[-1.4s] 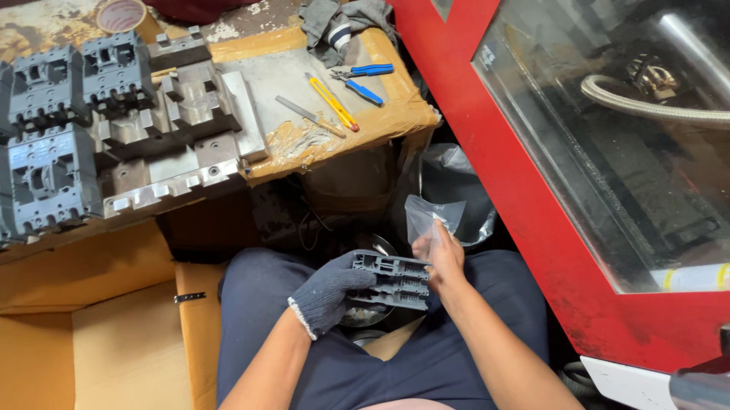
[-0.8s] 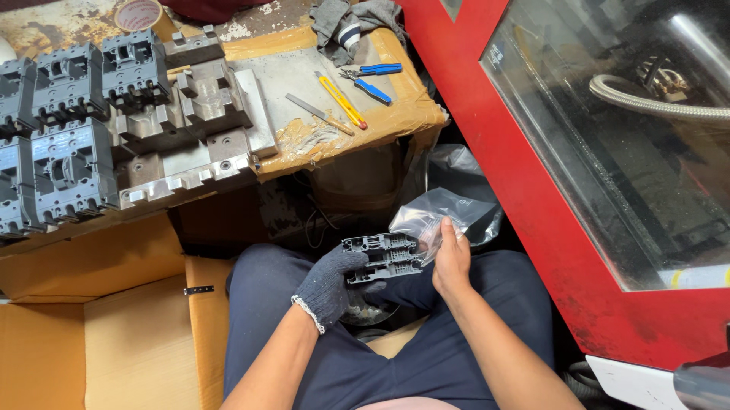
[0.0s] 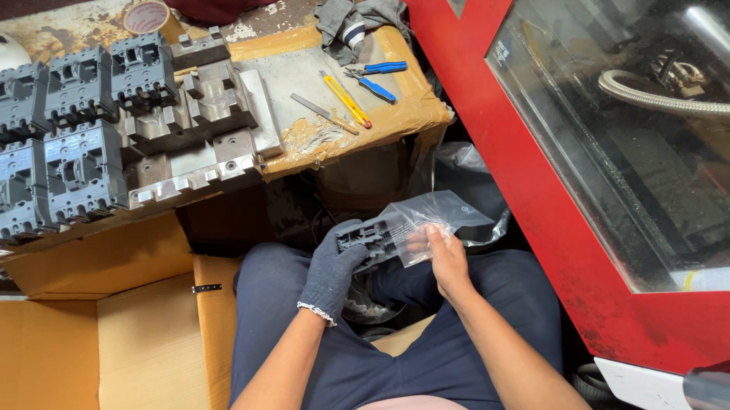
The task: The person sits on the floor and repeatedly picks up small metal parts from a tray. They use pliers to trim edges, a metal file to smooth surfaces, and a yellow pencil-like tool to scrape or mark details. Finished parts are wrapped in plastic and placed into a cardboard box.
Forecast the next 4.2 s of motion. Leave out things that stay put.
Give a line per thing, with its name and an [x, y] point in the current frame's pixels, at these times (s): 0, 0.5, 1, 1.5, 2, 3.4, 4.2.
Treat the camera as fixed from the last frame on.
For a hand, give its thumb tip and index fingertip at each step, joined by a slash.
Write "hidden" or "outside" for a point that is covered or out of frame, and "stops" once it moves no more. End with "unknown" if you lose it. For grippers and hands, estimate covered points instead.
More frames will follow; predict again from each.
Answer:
dark gray molded plastic part: [375, 240] [377, 249] [379, 244] [383, 242] [400, 256] [393, 251] [187, 286]
small clear plastic bag: [433, 222] [408, 240] [394, 231] [398, 231] [404, 260] [394, 249] [187, 283]
left hand: [360, 250]/[361, 226] [366, 253]/[372, 218] [377, 255]/[371, 220] [389, 254]/[368, 221] [401, 269]/[381, 231] [394, 268]/[379, 229] [174, 296]/[148, 277]
right hand: [432, 228]/[418, 232] [418, 240]/[392, 249] [411, 245]/[421, 238] [400, 254]/[409, 265] [422, 250]/[427, 258] [372, 274]/[397, 242] [386, 248]/[380, 234]

